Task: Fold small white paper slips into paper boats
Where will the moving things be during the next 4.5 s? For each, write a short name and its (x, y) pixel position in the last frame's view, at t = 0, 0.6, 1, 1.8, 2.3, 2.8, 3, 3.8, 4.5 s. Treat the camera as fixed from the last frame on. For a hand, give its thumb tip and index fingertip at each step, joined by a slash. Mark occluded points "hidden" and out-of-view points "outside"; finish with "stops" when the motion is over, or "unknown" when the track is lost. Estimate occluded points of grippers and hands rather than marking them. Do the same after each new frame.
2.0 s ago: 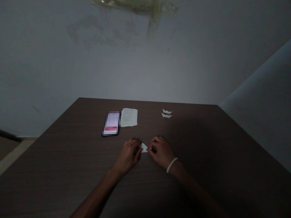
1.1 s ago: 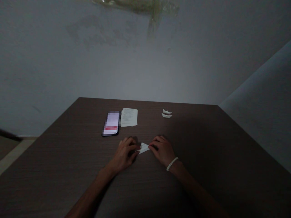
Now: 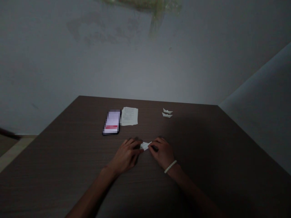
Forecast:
left hand: (138, 153)/(145, 153) (138, 152)/(145, 152) (138, 150)/(143, 150) (138, 146)/(138, 142) (134, 143)/(135, 142) (133, 143)/(135, 142) (134, 143)/(134, 143) (134, 144)/(139, 139) (137, 146)/(140, 141)
right hand: (150, 145)/(149, 147) (153, 144)/(152, 143) (149, 152)/(147, 153) (148, 158)/(144, 159) (146, 157)/(144, 157) (143, 153)/(138, 149) (146, 155)/(141, 152) (148, 155)/(149, 150) (147, 148)/(146, 140)

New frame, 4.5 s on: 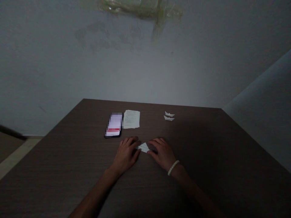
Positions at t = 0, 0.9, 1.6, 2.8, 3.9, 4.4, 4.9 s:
left hand: (139, 150)/(141, 144) (138, 149)/(138, 151) (138, 149)/(139, 149) (139, 152)/(141, 154) (139, 149)/(141, 149) (136, 147)/(140, 148) (133, 148)/(140, 148)
right hand: (148, 152)/(148, 143) (146, 149)/(145, 149) (148, 149)/(147, 151) (149, 151)/(146, 152) (147, 155)/(141, 156) (148, 156)/(140, 154) (148, 156)/(139, 153)

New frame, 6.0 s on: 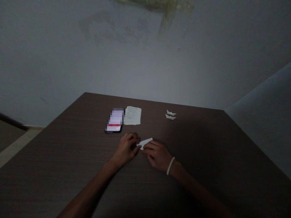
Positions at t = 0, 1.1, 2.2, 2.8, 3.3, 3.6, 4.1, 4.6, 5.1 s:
left hand: (140, 146)/(139, 144) (137, 145)/(140, 145) (138, 150)/(144, 150) (141, 150)/(146, 146) (140, 149)/(144, 148) (142, 150)/(143, 150) (143, 156)/(145, 154) (144, 158)/(149, 153) (145, 158)/(149, 152)
right hand: (148, 155)/(141, 154) (146, 155)/(139, 151) (151, 142)/(149, 139) (150, 142)/(148, 140) (152, 151)/(148, 147) (149, 148)/(148, 149) (151, 148)/(149, 149) (151, 148)/(150, 149) (152, 145)/(152, 145)

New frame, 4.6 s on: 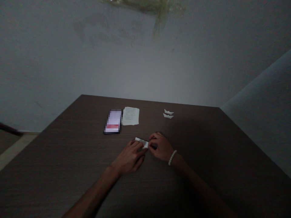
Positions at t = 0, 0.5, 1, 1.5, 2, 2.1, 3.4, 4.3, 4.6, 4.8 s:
left hand: (143, 157)/(148, 152) (144, 157)/(149, 151) (145, 157)/(151, 150) (145, 157)/(149, 150) (145, 156)/(149, 152) (145, 156)/(148, 152) (146, 158)/(150, 150) (137, 144)/(138, 146) stops
right hand: (150, 147)/(149, 148) (151, 144)/(151, 144) (150, 145)/(150, 145) (152, 143)/(151, 144) (150, 146)/(149, 144) (150, 146)/(149, 144) (151, 144)/(150, 138) (148, 145)/(148, 144) (148, 145)/(148, 145) (150, 145)/(148, 147)

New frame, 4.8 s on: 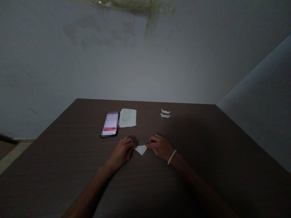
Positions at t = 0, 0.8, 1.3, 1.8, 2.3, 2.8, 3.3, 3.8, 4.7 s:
left hand: (134, 146)/(136, 149) (139, 153)/(144, 148) (141, 152)/(141, 152) (140, 151)/(139, 151) (138, 148)/(139, 149) (139, 149)/(141, 150) (138, 149)/(140, 149) (136, 148)/(138, 149) (135, 147)/(138, 147)

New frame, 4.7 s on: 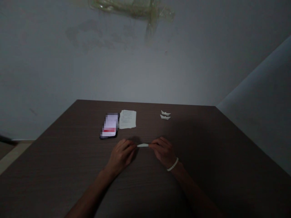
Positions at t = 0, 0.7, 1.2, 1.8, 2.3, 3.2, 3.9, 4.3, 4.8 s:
partly folded white paper slip: (143, 145) (142, 147) (142, 148) stops
left hand: (134, 149)/(137, 149) (136, 154)/(141, 152) (138, 154)/(139, 154) (140, 157)/(144, 157) (143, 158)/(147, 155) (139, 156)/(147, 153) (140, 155)/(148, 150) stops
right hand: (151, 146)/(149, 148) (147, 150)/(146, 152) (147, 148)/(148, 147) (148, 149)/(148, 150) (148, 150)/(148, 149) (148, 149)/(147, 151) (151, 154)/(147, 153) stops

